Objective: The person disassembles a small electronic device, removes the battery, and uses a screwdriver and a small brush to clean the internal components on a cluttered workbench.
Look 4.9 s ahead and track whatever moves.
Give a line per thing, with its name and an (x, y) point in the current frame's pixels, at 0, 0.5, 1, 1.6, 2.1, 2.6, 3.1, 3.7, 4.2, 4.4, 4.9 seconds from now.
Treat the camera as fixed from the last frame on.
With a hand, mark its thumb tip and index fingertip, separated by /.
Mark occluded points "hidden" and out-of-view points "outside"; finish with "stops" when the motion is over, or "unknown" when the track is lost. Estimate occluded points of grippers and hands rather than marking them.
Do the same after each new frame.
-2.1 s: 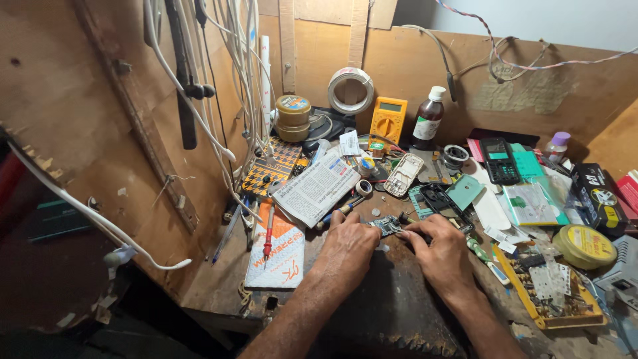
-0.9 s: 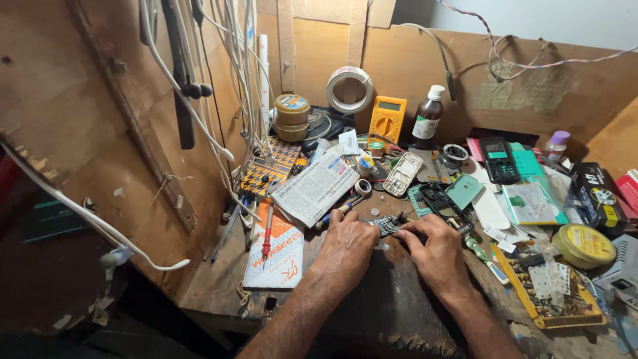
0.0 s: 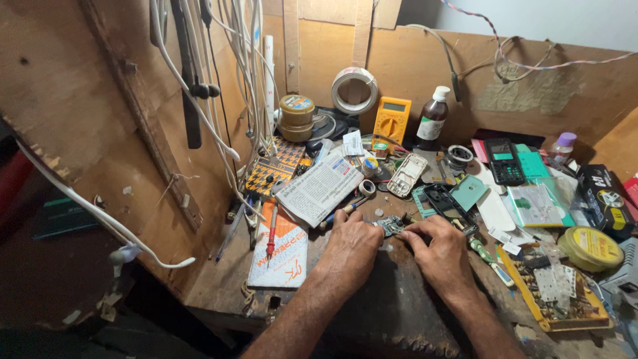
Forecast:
left hand: (368, 244)/(373, 247) (368, 242)/(373, 246) (370, 242)/(375, 246) (370, 243)/(374, 246) (369, 243)/(374, 246) (370, 242)/(375, 246) (364, 243)/(374, 244) (366, 238)/(380, 225) (361, 239)/(382, 225) (363, 238)/(380, 229) (363, 238)/(377, 228)
right hand: (405, 234)/(408, 229) (406, 234)/(410, 229) (414, 233)/(420, 228) (406, 235)/(410, 230) (407, 237)/(411, 232) (411, 234)/(418, 230) (413, 235)/(420, 230) (417, 240)/(419, 236) (413, 239)/(414, 236) (416, 242)/(419, 237) (412, 242)/(414, 236)

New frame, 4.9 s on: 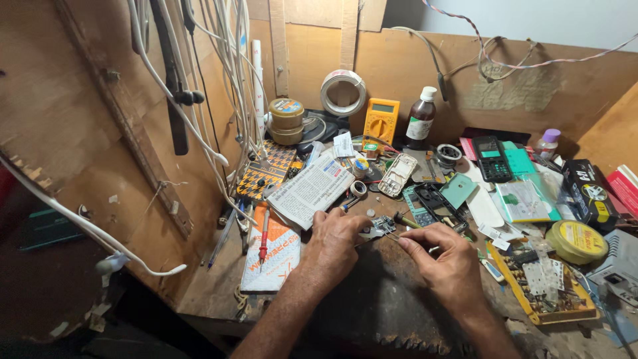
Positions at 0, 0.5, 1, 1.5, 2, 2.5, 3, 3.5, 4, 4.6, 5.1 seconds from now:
small phone circuit board: (376, 228) (377, 228) (374, 227) (374, 231) (353, 238) stops
small silvery plate: hidden hidden hidden hidden (350, 206) (336, 201) (358, 207) (365, 213) (367, 215) (370, 213) (372, 214)
left hand: (354, 239)/(368, 229) (348, 244)/(365, 234) (357, 247)/(363, 248) (354, 248)/(364, 247) (343, 219)/(343, 203) (334, 213)/(332, 198) (352, 222)/(353, 207) (353, 226)/(361, 212) (355, 229)/(365, 215) (372, 229)/(365, 218) (369, 225)/(369, 219)
right hand: (403, 242)/(405, 235) (413, 237)/(416, 231) (400, 235)/(405, 230) (412, 242)/(418, 239) (377, 212)/(382, 209) (365, 208)/(370, 204) (371, 205)/(369, 192) (377, 213)/(372, 197) (380, 215)/(376, 198) (381, 218)/(382, 196) (379, 218)/(381, 200)

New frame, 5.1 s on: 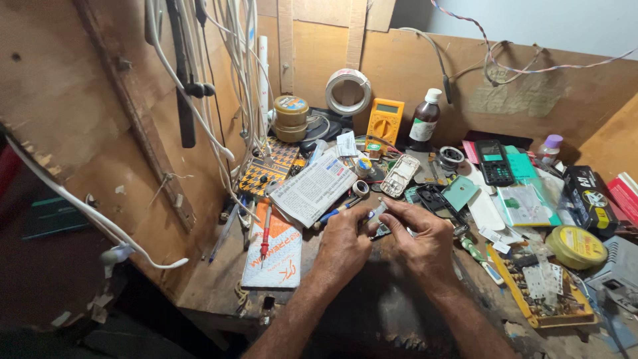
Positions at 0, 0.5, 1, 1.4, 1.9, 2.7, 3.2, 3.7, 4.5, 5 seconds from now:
small silvery plate: (378, 211) (382, 215) (382, 219) (378, 222) (383, 218) (383, 218) (378, 234) (376, 231) (376, 234) (375, 236)
left hand: (374, 223)/(374, 217) (374, 225)/(375, 220) (364, 229)/(373, 221) (365, 230)/(373, 218) (374, 225)/(382, 217) (375, 226)/(380, 213) (368, 240)/(377, 228) (366, 241)/(374, 227) (361, 241)/(372, 228) (361, 244)/(371, 230)
right hand: (384, 216)/(387, 198) (395, 221)/(391, 203) (392, 220)/(388, 212) (388, 217)/(392, 218) (394, 217)/(396, 213) (390, 220)/(394, 221) (387, 228)/(391, 237) (386, 227)/(390, 234) (388, 235)/(388, 236) (385, 238)/(387, 239)

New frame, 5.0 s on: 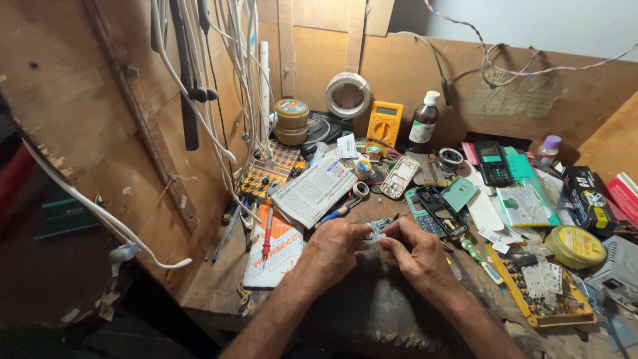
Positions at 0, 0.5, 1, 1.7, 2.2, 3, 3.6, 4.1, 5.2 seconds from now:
thin metal tweezers: hidden hidden hidden hidden hidden (391, 229) (393, 231) (391, 232) (422, 244)
small silvery plate: (374, 237) (370, 237) (370, 236) (368, 235) (370, 236) (310, 178) hidden hidden hidden
folded newspaper: (314, 189) (314, 189) (314, 189) (314, 189) (314, 189) (314, 189) (314, 189) (321, 173) (293, 174)
left hand: (360, 245)/(370, 231) (358, 245)/(368, 232) (355, 245)/(367, 235) (353, 243)/(365, 234) (352, 243)/(365, 232) (317, 183)/(315, 171) (284, 177)/(287, 166) (334, 204)/(314, 186) (338, 205)/(338, 192)
right hand: (384, 239)/(386, 240) (383, 239)/(381, 242) (383, 236)/(380, 239) (382, 240)/(377, 232) (383, 239)/(379, 235) (377, 231)/(385, 213) (377, 231)/(387, 215) (377, 231)/(386, 217) (408, 224)/(419, 211)

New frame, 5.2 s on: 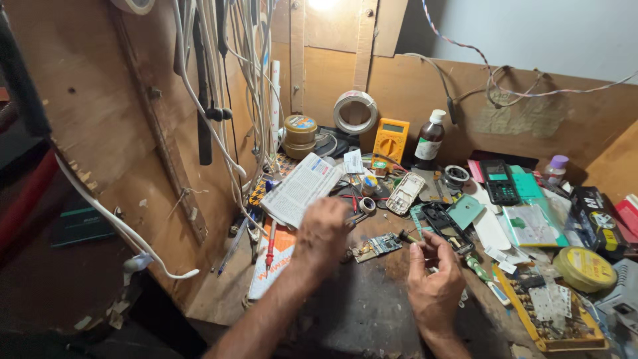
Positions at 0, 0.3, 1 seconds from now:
left hand: (346, 223)/(346, 211) (372, 259)/(367, 228) (359, 254)/(364, 231)
right hand: (415, 244)/(426, 232) (419, 260)/(434, 244) (424, 260)/(445, 243)

